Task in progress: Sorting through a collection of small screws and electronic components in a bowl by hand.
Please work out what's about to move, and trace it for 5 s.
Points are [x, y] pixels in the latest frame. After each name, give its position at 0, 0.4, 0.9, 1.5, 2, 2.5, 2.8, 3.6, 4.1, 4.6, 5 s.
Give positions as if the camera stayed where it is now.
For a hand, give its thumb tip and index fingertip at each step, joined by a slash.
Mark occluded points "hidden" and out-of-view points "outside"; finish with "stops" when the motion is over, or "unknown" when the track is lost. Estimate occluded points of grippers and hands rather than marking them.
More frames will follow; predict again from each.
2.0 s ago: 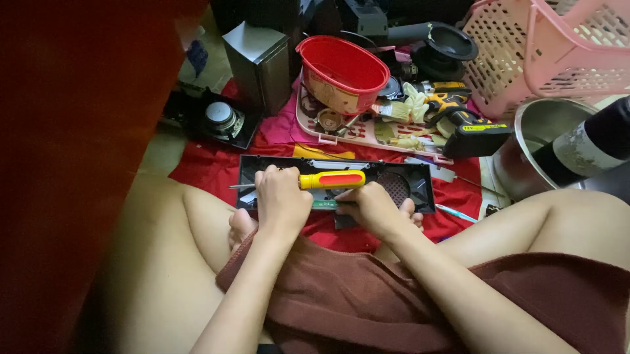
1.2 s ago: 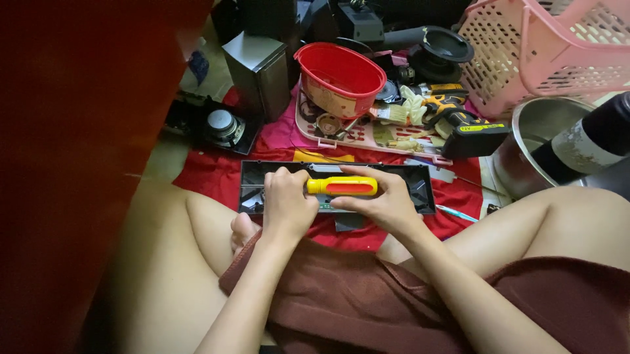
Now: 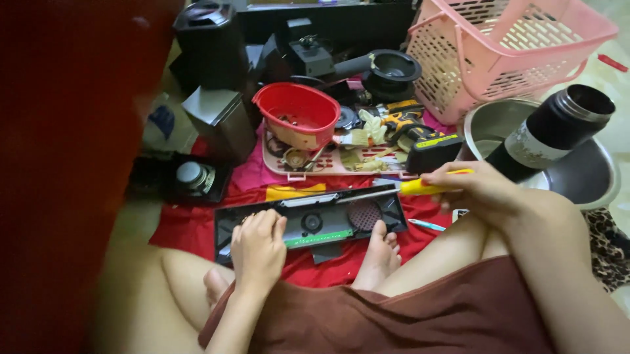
yellow and red screwdriver: [406, 188] [395, 175] [417, 154] [410, 157] [331, 245] [317, 272] [309, 287] hidden hidden hidden hidden
red oval plastic bowl of screws: [298, 116] [298, 116] [292, 125] [298, 128] [252, 165] [241, 217] [274, 225] [317, 231] [317, 238] [328, 242] [330, 244]
left hand: [282, 221]/[277, 227] [295, 194]/[282, 215] [293, 136]/[306, 166] [304, 166]/[310, 175] [242, 209]/[249, 223] [233, 272]/[233, 299] [252, 281]/[247, 298] [271, 219]/[287, 223] [276, 228]/[289, 227] [288, 234]/[290, 237] [290, 234]/[290, 236]
right hand: [433, 177]/[429, 184] [412, 168]/[413, 176] [432, 152]/[433, 161] [422, 153]/[427, 162] [349, 243]/[346, 234] [350, 283]/[338, 263] [336, 241]/[331, 251] [346, 212]/[335, 205] [321, 266]/[305, 256] [333, 269]/[319, 253] [332, 271]/[320, 265]

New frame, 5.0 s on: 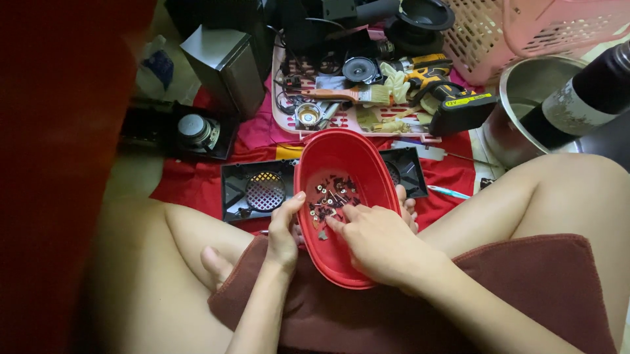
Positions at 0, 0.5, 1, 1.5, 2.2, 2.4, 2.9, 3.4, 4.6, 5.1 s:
left hand: [305, 192]/[302, 197] [303, 194]/[300, 199] [304, 192]/[300, 198] [304, 191]/[300, 196] [304, 193]/[301, 193] [304, 192]/[301, 193] [303, 190]/[302, 194] [304, 188]/[309, 196] [299, 180]/[314, 189] [300, 178]/[316, 188]

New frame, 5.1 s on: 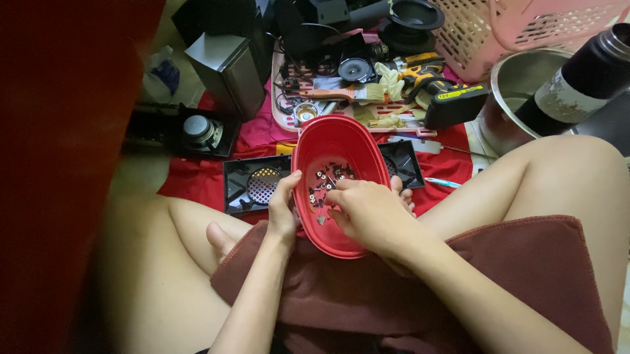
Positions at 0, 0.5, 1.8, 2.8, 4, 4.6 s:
left hand: [297, 165]/[314, 176] [295, 169]/[314, 181] [297, 171]/[314, 185] [300, 169]/[316, 184] [305, 173]/[323, 188] [306, 167]/[323, 186]
right hand: [335, 214]/[329, 207] [338, 213]/[332, 206] [334, 210]/[333, 202] [336, 211]/[328, 192] [336, 216]/[331, 204] [332, 219]/[330, 213]

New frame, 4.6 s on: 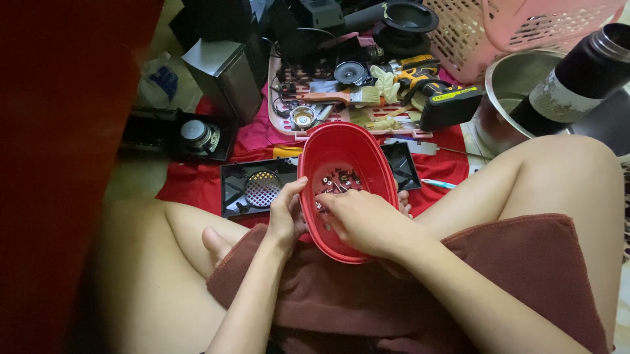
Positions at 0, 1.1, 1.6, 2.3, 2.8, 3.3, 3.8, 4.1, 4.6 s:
right hand: [330, 219]/[328, 214] [332, 215]/[328, 211] [333, 217]/[332, 216] [345, 198]/[334, 179] [345, 201]/[336, 184] [346, 199]/[341, 190] [346, 198]/[339, 187] [344, 199]/[339, 189] [343, 183]/[339, 180]

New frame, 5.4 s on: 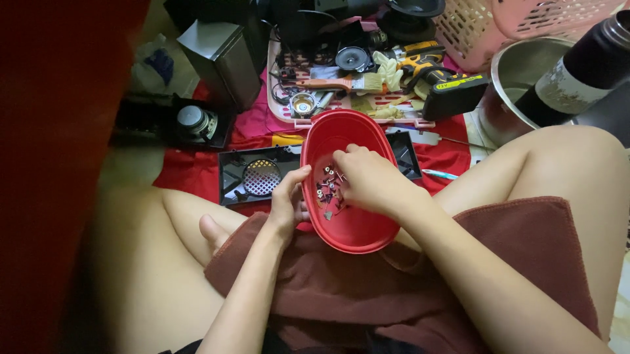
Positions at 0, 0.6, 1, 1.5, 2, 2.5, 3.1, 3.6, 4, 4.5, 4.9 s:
red oval plastic bowl of screws: [350, 181] [352, 181] [351, 182] [351, 182] [351, 180] [351, 181] [348, 181] [307, 151] [312, 146] [323, 141] [323, 155]
left hand: [306, 165]/[322, 180] [309, 165]/[323, 182] [308, 166]/[324, 182] [309, 164]/[324, 182] [309, 165]/[325, 181] [310, 164]/[325, 181] [305, 167]/[318, 182] [262, 158]/[285, 161] [288, 164]/[301, 165] [237, 164]/[270, 164] [237, 164]/[268, 158]
right hand: [348, 184]/[338, 170] [346, 194]/[340, 181] [345, 193]/[342, 186] [341, 190]/[334, 173] [346, 187]/[341, 167] [349, 191]/[346, 184] [333, 178]/[335, 170] [347, 152]/[355, 118] [363, 126]/[358, 122] [379, 119]/[373, 114] [372, 123]/[363, 116]

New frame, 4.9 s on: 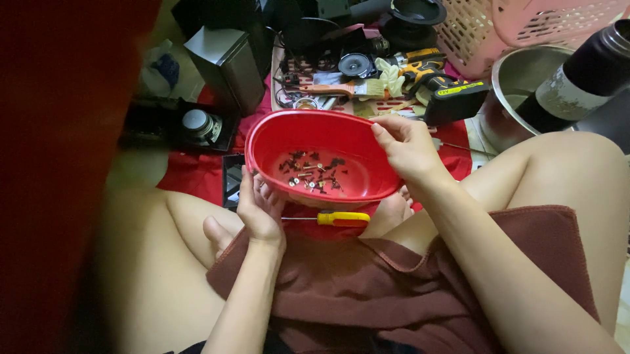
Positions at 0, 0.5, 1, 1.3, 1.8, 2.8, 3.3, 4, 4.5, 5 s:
red oval plastic bowl of screws: [325, 158] [327, 173] [314, 185] [312, 186] [311, 190] [317, 188] stops
left hand: [240, 167]/[270, 161] [241, 166]/[258, 156] [258, 182]/[248, 159] [255, 185]/[249, 162] [259, 184]/[255, 163] [264, 183]/[264, 159] [264, 181]/[264, 160] [255, 177]/[256, 157] [255, 178]/[257, 157] [259, 177]/[261, 156]
right hand: [374, 127]/[365, 119] [369, 134]/[356, 129] [355, 148]/[346, 141] [355, 151]/[343, 141] [336, 178]/[328, 164] [344, 184]/[333, 178] [343, 183]/[334, 176] [343, 164]/[340, 168] [339, 157]/[341, 175] [350, 160]/[350, 174]

